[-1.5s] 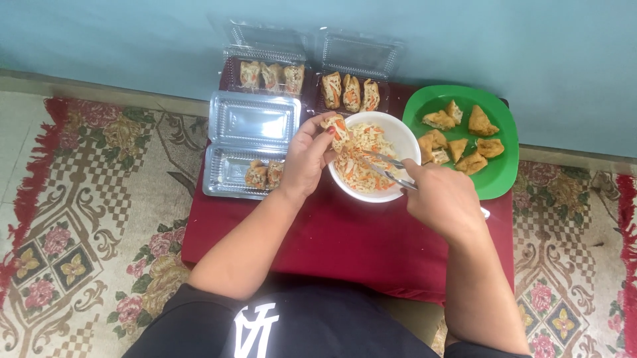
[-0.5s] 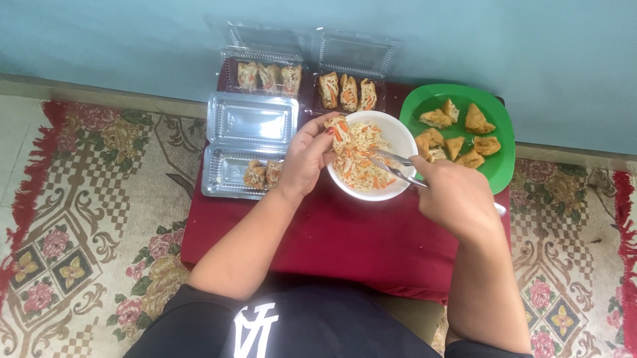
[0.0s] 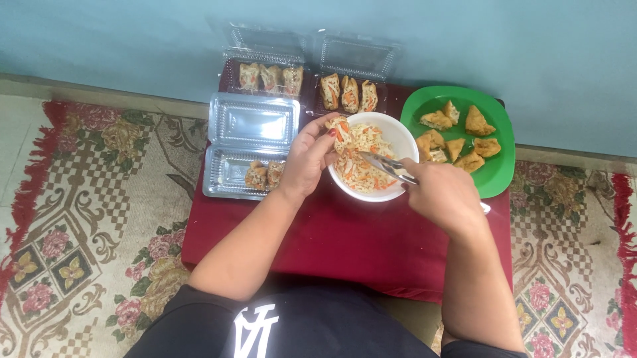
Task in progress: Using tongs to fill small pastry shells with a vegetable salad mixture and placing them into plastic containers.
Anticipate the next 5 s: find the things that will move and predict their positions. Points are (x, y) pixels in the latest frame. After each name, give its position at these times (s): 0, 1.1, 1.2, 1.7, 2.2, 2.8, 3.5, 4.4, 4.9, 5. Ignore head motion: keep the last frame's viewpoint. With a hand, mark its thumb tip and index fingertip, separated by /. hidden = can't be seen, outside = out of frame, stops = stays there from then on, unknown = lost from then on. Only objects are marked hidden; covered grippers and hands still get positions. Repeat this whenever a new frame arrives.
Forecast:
stuffed pastry shell: (339, 132) (350, 147) (349, 147) (349, 147) (335, 140) (324, 137) (339, 138) (335, 138) (348, 144) (349, 146)
metal tongs: (398, 170) (403, 149) (402, 149) (416, 158) (414, 167) (401, 154) (411, 156) (405, 153) (400, 150) (400, 151)
left hand: (335, 130)/(336, 115) (341, 151)/(355, 130) (342, 152)/(355, 130) (343, 149)/(353, 132) (331, 135)/(333, 124) (323, 128)/(322, 118) (329, 125)/(333, 120) (329, 135)/(331, 123) (336, 133)/(343, 128) (337, 134)/(343, 128)
right hand: (416, 190)/(405, 166) (426, 168)/(412, 146) (426, 169)/(414, 145) (439, 182)/(422, 148) (425, 197)/(423, 165) (412, 171)/(405, 147) (423, 176)/(417, 151) (416, 168)/(407, 145) (411, 164)/(407, 141) (411, 163)/(404, 144)

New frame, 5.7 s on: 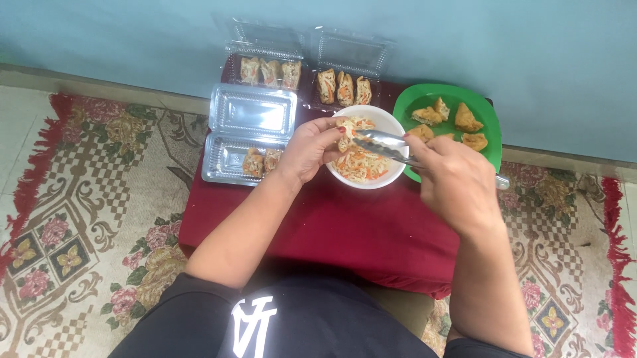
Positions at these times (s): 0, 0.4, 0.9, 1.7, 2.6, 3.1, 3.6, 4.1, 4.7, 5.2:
stuffed pastry shell: (345, 136) (343, 136) (326, 136) (226, 143) (231, 156) stops
metal tongs: (398, 149) (417, 151) (408, 152) (377, 156) (376, 155) (379, 156) (385, 157) (385, 154) (367, 147) (371, 156)
left hand: (343, 129)/(344, 123) (344, 133)/(343, 123) (328, 133)/(328, 118) (224, 137)/(227, 124) (229, 152)/(231, 142) (220, 145)/(222, 133) (218, 127)/(210, 117) (216, 123)/(208, 114) (214, 124)/(214, 120) (217, 121)/(216, 119)
right hand: (420, 161)/(411, 143) (430, 168)/(428, 142) (420, 174)/(418, 143) (407, 172)/(403, 144) (408, 175)/(404, 144) (409, 178)/(408, 148) (398, 182)/(413, 152) (395, 177)/(414, 146) (386, 149)/(398, 122) (408, 143)/(409, 136)

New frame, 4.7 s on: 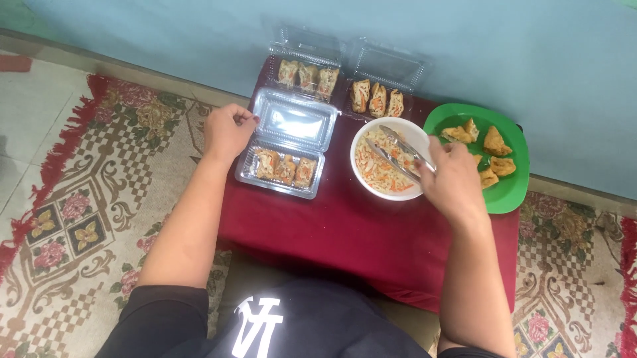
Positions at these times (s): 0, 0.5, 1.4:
white bowl of vegetable salad: (393, 159) (394, 157) (400, 174)
left hand: (250, 122)/(250, 118) (253, 119)/(252, 117) (260, 106)/(263, 111)
right hand: (416, 164)/(430, 139) (436, 161)/(437, 154) (443, 176)/(440, 176)

